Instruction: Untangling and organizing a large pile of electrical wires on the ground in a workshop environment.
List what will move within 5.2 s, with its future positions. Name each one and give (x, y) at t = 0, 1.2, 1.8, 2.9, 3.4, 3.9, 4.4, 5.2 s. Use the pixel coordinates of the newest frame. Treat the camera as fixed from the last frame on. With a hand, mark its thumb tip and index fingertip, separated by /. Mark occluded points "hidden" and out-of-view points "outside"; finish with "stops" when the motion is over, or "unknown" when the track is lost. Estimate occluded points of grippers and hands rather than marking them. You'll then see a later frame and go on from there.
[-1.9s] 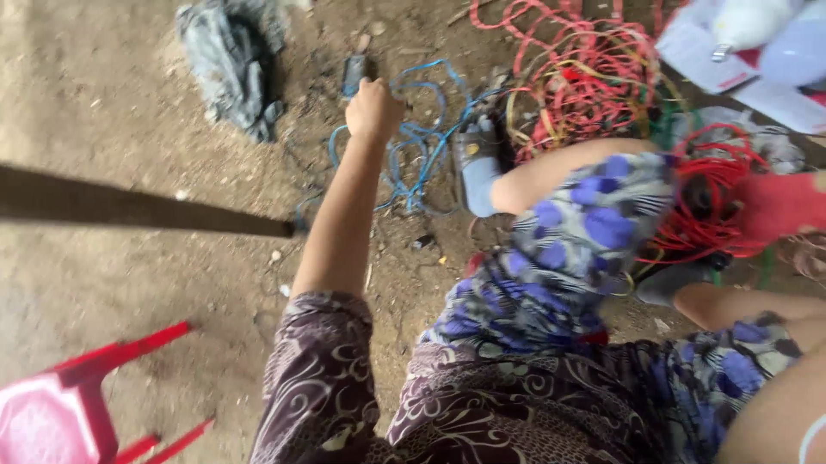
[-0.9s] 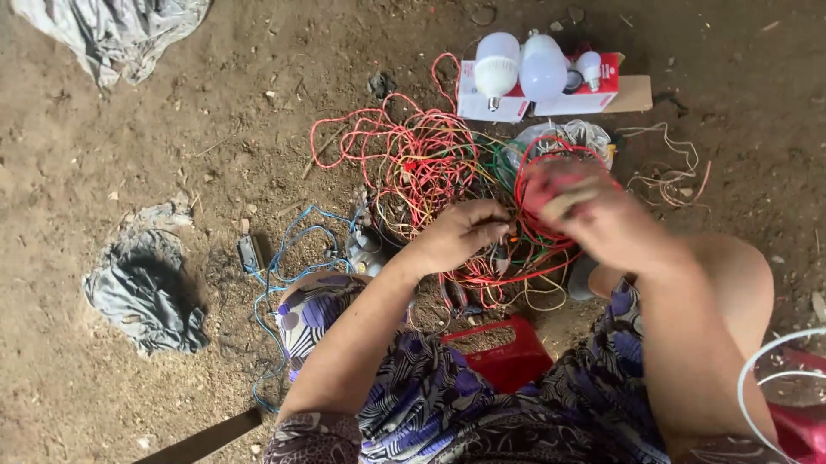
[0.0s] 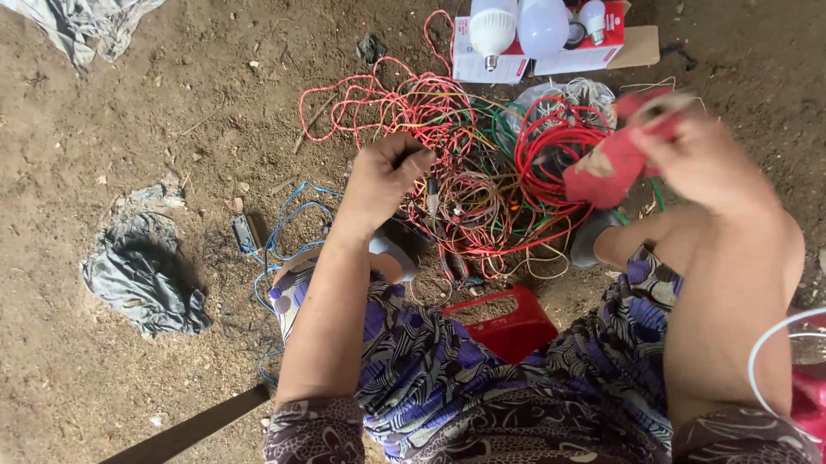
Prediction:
red stained cloth rag: (622, 152) (621, 164) (486, 186) (527, 174) (586, 149) (601, 130) (527, 172) (513, 189)
short black wire with taped ends: (431, 180) (459, 202) (467, 150) (509, 175) (538, 148) (559, 159) (512, 176) (476, 147)
left hand: (428, 161)/(431, 162) (463, 186)/(472, 187) (468, 132)/(475, 132) (508, 188)/(503, 167) (481, 176)/(485, 172) (476, 172)/(474, 170) (504, 189)/(500, 187) (471, 157)/(472, 149)
right hand: (633, 138)/(623, 113) (628, 163)/(620, 151) (531, 165)/(498, 157) (533, 148)/(540, 144) (619, 100)/(614, 102) (710, 112)/(635, 110) (535, 136)/(546, 144) (539, 137)/(532, 161)

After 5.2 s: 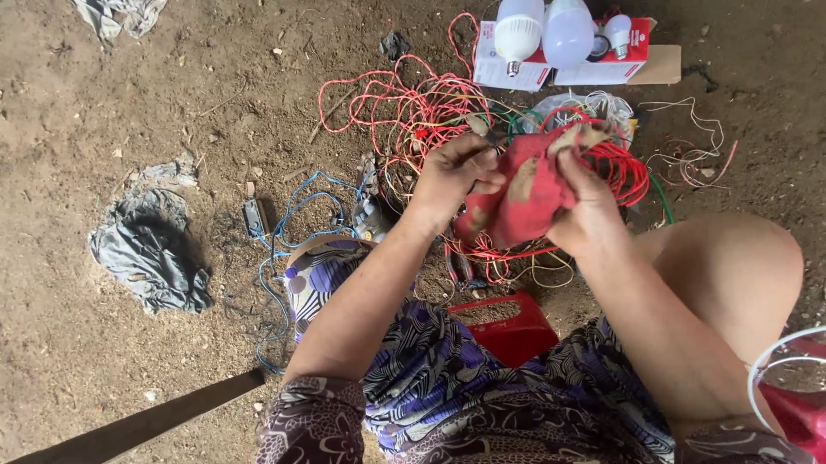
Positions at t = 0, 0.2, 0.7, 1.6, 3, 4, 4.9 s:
red stained cloth rag: (532, 187) (512, 196) (564, 160) (515, 200) (576, 164) (642, 138) (511, 197)
short black wire with taped ends: (497, 144) (504, 157) (541, 171) (505, 181) (471, 155) (558, 153) (502, 171)
left hand: (489, 154)/(491, 147) (504, 169)/(514, 147) (493, 223)/(513, 192) (505, 198)/(494, 173) (465, 154)/(467, 139) (472, 200)/(478, 200) (484, 181)/(507, 164)
right hand: (561, 137)/(553, 160) (524, 170)/(527, 199) (613, 130)/(619, 115) (505, 174)/(515, 172) (633, 113)/(610, 120) (714, 96)/(707, 89) (506, 169)/(516, 164)

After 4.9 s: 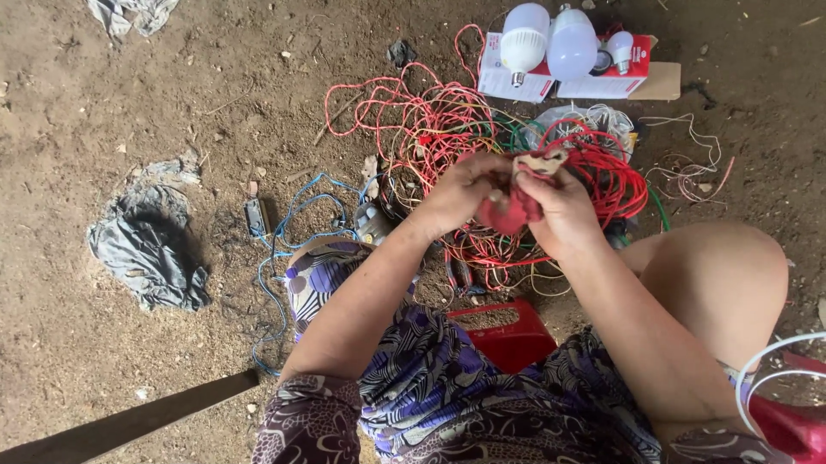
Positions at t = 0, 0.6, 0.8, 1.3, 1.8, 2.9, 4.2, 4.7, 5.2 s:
red stained cloth rag: (519, 200) (525, 193) (534, 183) (608, 150) (494, 204) (558, 170) (574, 156) (585, 157) (551, 162)
short black wire with taped ends: (510, 174) (516, 174) (527, 173) (505, 167) (493, 150) (548, 171) (555, 155) (562, 151) (473, 167)
left hand: (492, 184)/(514, 167) (514, 177)/(515, 179) (505, 185)/(508, 191) (450, 180)/(448, 183) (495, 151)/(494, 156) (533, 210)/(532, 197) (490, 183)/(500, 182) (484, 187)/(500, 177) (465, 145)/(474, 134)
right hand: (515, 172)/(525, 168) (533, 167)/(542, 159) (553, 142)/(563, 145) (657, 114)/(643, 116) (498, 178)/(508, 178) (571, 145)/(577, 147) (620, 128)/(636, 121) (647, 117)/(642, 106) (648, 132)/(612, 124)

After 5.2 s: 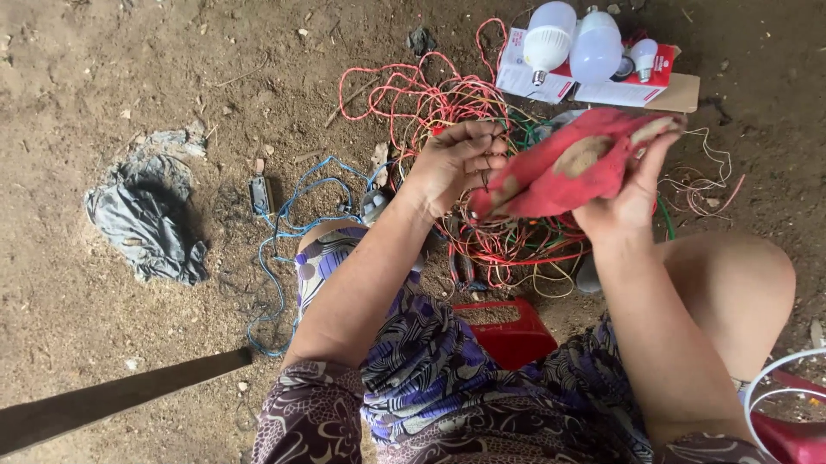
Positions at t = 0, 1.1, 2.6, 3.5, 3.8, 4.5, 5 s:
red stained cloth rag: (574, 161) (538, 188) (558, 173) (620, 148) (586, 163) (497, 212) (529, 169)
short black wire with taped ends: (493, 161) (521, 177) (521, 161) (554, 153) (483, 163) (508, 161) (508, 148)
left hand: (487, 138)/(496, 127) (518, 184)/(519, 183) (498, 169)/(507, 176) (512, 177)/(526, 186) (482, 133)/(507, 128) (491, 120)/(516, 113) (495, 115)/(490, 107)
right hand: (678, 136)/(641, 127) (539, 165)/(544, 161) (612, 136)/(600, 130) (687, 120)/(678, 111) (642, 129)/(634, 127) (495, 199)/(497, 179) (555, 157)/(564, 147)

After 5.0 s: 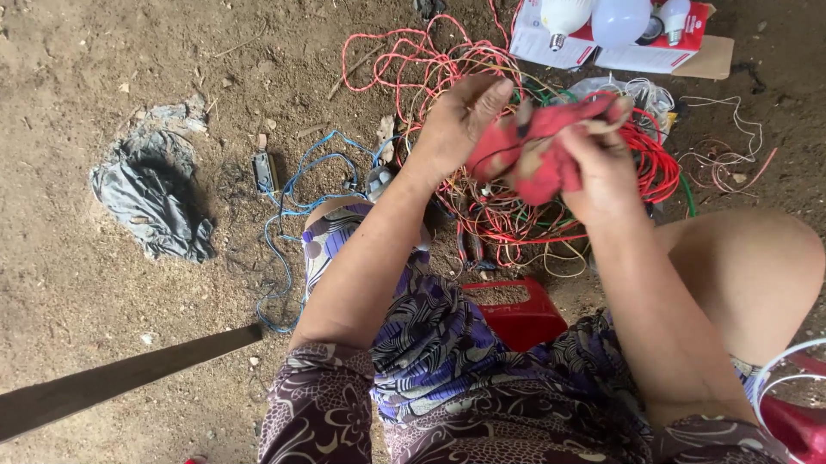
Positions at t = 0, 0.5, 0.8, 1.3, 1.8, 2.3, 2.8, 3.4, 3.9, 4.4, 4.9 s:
red stained cloth rag: (542, 148) (574, 150) (588, 145) (638, 129) (560, 165) (501, 191) (556, 186) (511, 158) (521, 172) (527, 177) (514, 198)
short black wire with taped ends: (520, 126) (561, 137) (590, 132) (603, 126) (516, 72) (455, 98) (414, 50) (500, 60) (507, 53) (517, 61) (376, 6)
left hand: (506, 91)/(501, 82) (547, 145)/(536, 173) (546, 164)/(529, 193) (511, 164)/(494, 190) (454, 77)/(488, 67) (424, 57)/(474, 54) (363, 46)/(437, 43) (505, 126)/(524, 74) (507, 99)/(532, 97) (530, 84)/(525, 108) (386, 16)/outside
right hand: (570, 135)/(581, 124) (591, 114)/(598, 129) (628, 98)/(632, 98) (700, 80)/(693, 84) (613, 114)/(599, 110) (517, 196)/(519, 174) (566, 138)/(566, 135) (498, 113)/(525, 76) (516, 134)/(525, 116) (530, 135)/(526, 115) (521, 184)/(509, 162)

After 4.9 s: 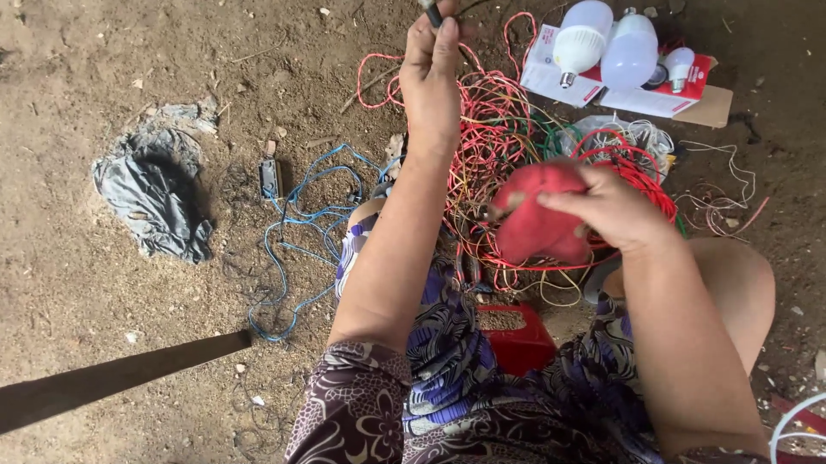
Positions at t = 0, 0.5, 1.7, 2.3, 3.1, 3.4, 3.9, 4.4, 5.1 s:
red stained cloth rag: (539, 217) (616, 176) (592, 205) (605, 204) (580, 202) (611, 175) (573, 179) (560, 207) (611, 166)
short black wire with taped ends: (441, 19) (583, 158) (571, 147) (541, 137) (558, 165) (548, 129) (563, 120) (551, 158) (446, 78)
left hand: (450, 31)/(451, 4) (557, 163)/(567, 175) (569, 147)/(580, 129) (511, 114)/(498, 117) (578, 181)/(562, 173) (535, 138)/(529, 146) (542, 120)/(541, 135) (532, 135)/(527, 157) (407, 76)/(422, 85)
right hand: (547, 203)/(537, 182) (678, 123)/(667, 110) (572, 177)/(584, 180) (595, 187)/(600, 164) (570, 190)/(583, 162) (623, 154)/(634, 144) (591, 166)/(579, 113) (564, 188)/(564, 169) (618, 168)/(641, 140)

